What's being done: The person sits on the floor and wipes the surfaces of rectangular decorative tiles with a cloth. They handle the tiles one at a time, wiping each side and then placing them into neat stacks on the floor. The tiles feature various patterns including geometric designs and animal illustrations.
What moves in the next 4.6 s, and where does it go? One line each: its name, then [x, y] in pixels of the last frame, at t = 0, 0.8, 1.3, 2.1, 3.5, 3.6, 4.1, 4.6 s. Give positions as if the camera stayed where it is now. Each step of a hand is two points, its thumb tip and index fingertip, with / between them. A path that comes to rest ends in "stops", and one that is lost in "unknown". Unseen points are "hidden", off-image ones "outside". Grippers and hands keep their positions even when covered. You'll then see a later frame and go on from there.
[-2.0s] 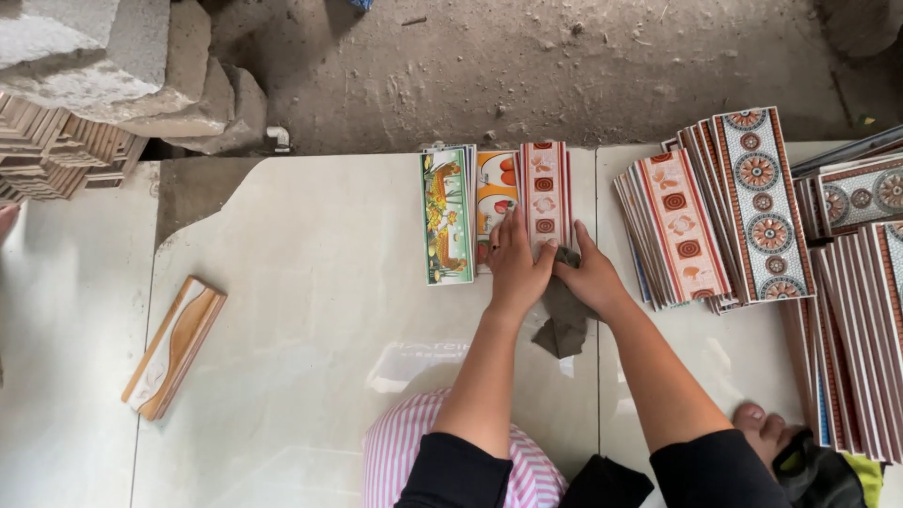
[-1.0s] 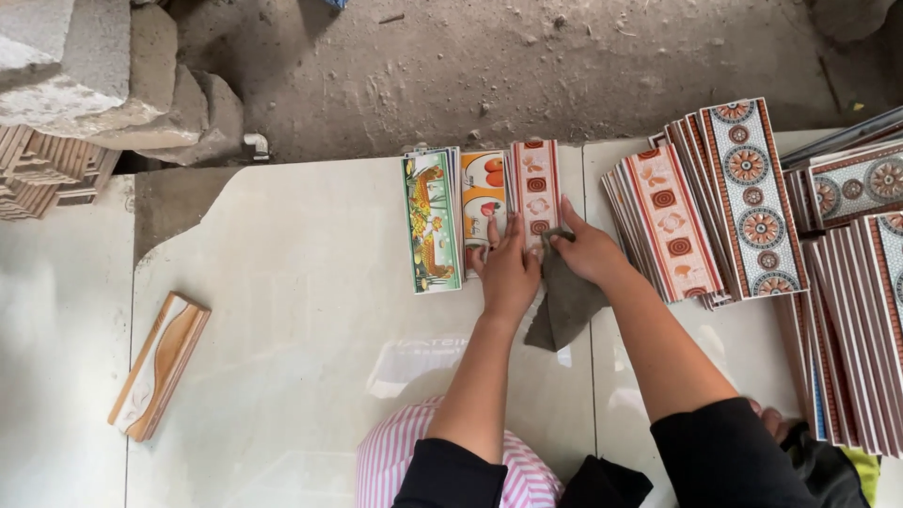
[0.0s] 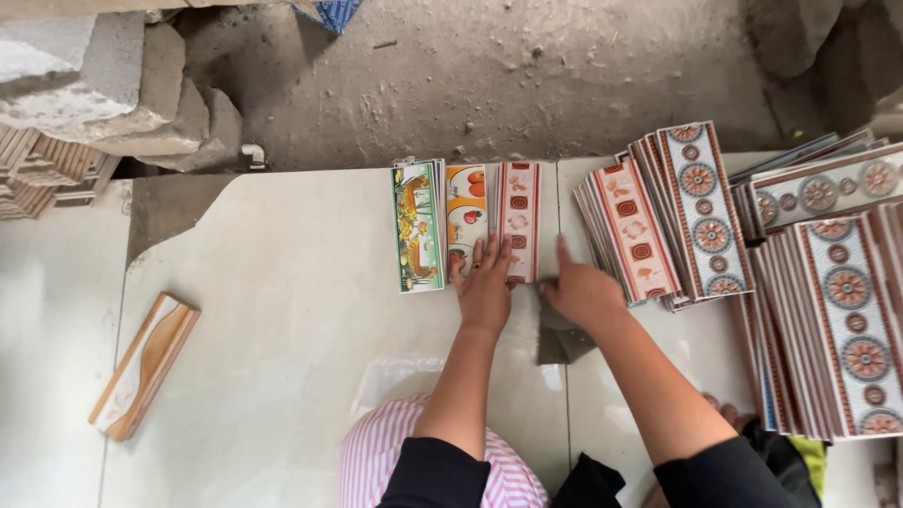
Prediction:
grey wiping cloth: [562, 332] [671, 295] outside outside outside outside outside outside
pink tile with red spirals: [634, 230] [655, 212] [728, 399] [681, 403] outside outside outside outside
left hand: [508, 284]/[509, 238] [518, 284]/[505, 244] [711, 463]/[815, 401] [644, 454]/[694, 419] outside outside outside outside
right hand: [544, 290]/[564, 240] [636, 259]/[700, 267] outside/[830, 465] outside outside outside outside outside

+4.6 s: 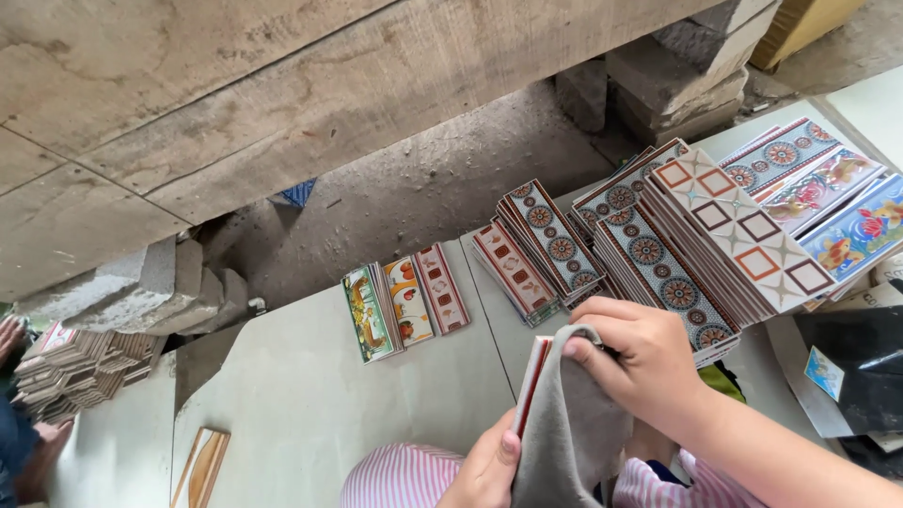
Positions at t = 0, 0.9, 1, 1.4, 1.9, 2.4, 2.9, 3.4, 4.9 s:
grey wiping cloth: [567, 423] [583, 438] [589, 439] [566, 438] [593, 434] [550, 393] [573, 366] [559, 396] [570, 391]
pink tile with red spirals: [531, 399] [545, 407] [543, 408] [538, 397] [569, 365] [499, 356] [499, 355] [485, 358] [544, 405]
left hand: [511, 432]/[561, 396] [526, 445]/[579, 417] [511, 431]/[569, 408] [498, 421]/[547, 380] [530, 417]/[575, 389] [465, 380]/[519, 335] [473, 389]/[518, 328] [449, 384]/[514, 337] [505, 390]/[555, 382]
right hand: [565, 337]/[574, 346] [569, 370]/[580, 384] [588, 367]/[575, 384] [555, 409]/[539, 334] [552, 364]/[605, 249] [546, 453]/[546, 299] [555, 355]/[544, 359] [536, 433]/[554, 385] [554, 420]/[584, 373]

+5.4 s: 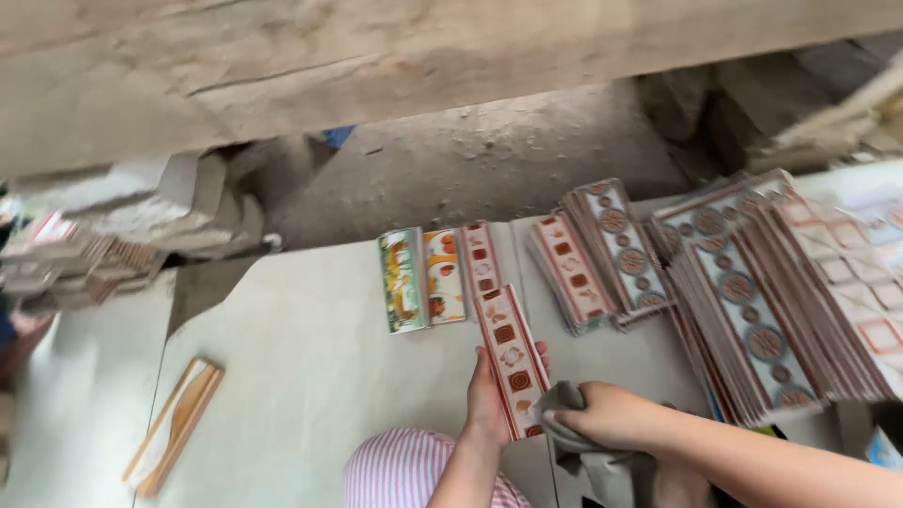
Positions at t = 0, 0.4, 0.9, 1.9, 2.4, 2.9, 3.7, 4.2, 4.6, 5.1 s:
grey wiping cloth: [590, 449] [529, 362] [506, 320] [503, 316] [560, 282] [554, 366] [561, 372] [605, 371] [633, 345] [615, 337]
pink tile with red spirals: [512, 360] [490, 299] [483, 266] stops
pink tile with red spirals: [570, 265] [570, 265] [570, 265] [570, 265] [566, 250] [542, 334] [565, 391] [597, 418] [611, 429] [603, 416]
left hand: [479, 346]/[530, 339] [454, 320]/[468, 310] [477, 316]/[464, 307] [485, 318]/[463, 311] [510, 327]/[480, 303] [519, 350]/[556, 329] [517, 370]/[579, 371] [555, 383]/[632, 406] [578, 392]/[652, 414] [569, 382]/[638, 398]
right hand: [552, 414]/[564, 427] [521, 346]/[511, 349] [492, 300]/[503, 300] [511, 318]/[515, 300] [557, 296]/[591, 257] [548, 378]/[564, 328] [582, 419]/[559, 403] [627, 404]/[598, 378] [650, 378]/[630, 346] [645, 373]/[626, 336]

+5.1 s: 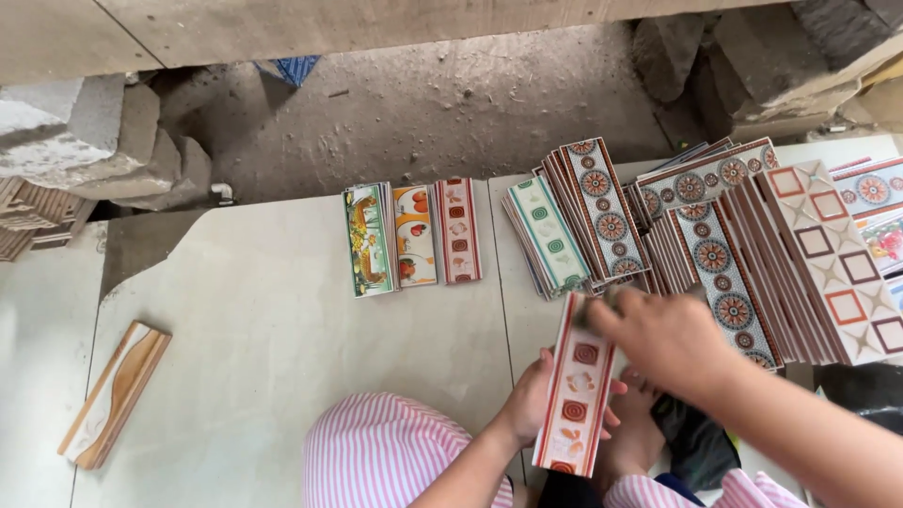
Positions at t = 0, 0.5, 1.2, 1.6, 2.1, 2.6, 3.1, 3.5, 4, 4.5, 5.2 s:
grey wiping cloth: [595, 306] [599, 313] [590, 385] [590, 378] [583, 351] [582, 424] [590, 398] [606, 343] [574, 366] [521, 340] [473, 300]
pink tile with red spirals: [577, 384] [576, 385] [579, 383] [580, 387] [576, 382] [563, 369] [562, 369] [577, 384] [506, 325] [473, 267] [452, 228]
left hand: [546, 352]/[614, 368] [547, 354]/[608, 366] [549, 346]/[596, 354] [553, 352]/[599, 363] [546, 354]/[593, 354] [525, 344]/[585, 354] [526, 340]/[588, 352] [549, 351]/[610, 364] [468, 305]/[518, 304] [440, 276]/[461, 270] [438, 280]/[426, 278]
right hand: [622, 343]/[607, 305] [616, 345]/[590, 312] [585, 423]/[570, 414] [594, 408]/[584, 400] [606, 366]/[591, 349] [582, 451]/[576, 451] [601, 412]/[582, 406] [623, 352]/[601, 340] [561, 374]/[556, 350] [487, 318]/[492, 318] [455, 272]/[470, 275]

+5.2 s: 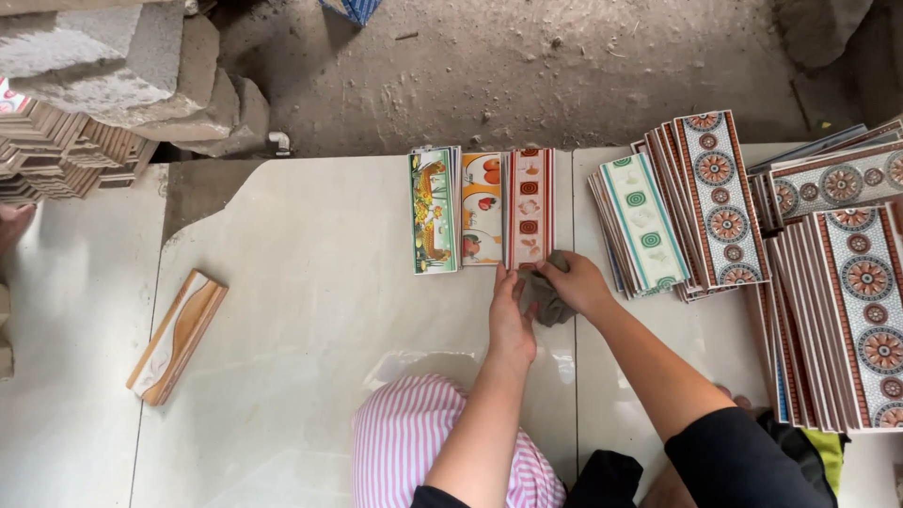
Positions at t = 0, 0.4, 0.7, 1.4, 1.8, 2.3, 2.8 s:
grey wiping cloth: [547, 294] [560, 279] [563, 272] [628, 277] [635, 374] [718, 365] [728, 339]
white tile with green spirals: [643, 220] [643, 220] [643, 220] [638, 239] [628, 321] [678, 405] [692, 423]
left hand: [513, 270]/[496, 263] [521, 270]/[500, 257] [532, 277]/[507, 265] [583, 300]/[568, 289] [613, 320]/[649, 314] [626, 386]/[726, 442] [644, 407]/[735, 474]
right hand: [531, 261]/[545, 264] [547, 270]/[564, 258] [556, 280]/[573, 268] [613, 300]/[656, 295] [634, 401]/[678, 385] [733, 428]/[692, 383] [719, 363]/[730, 333]

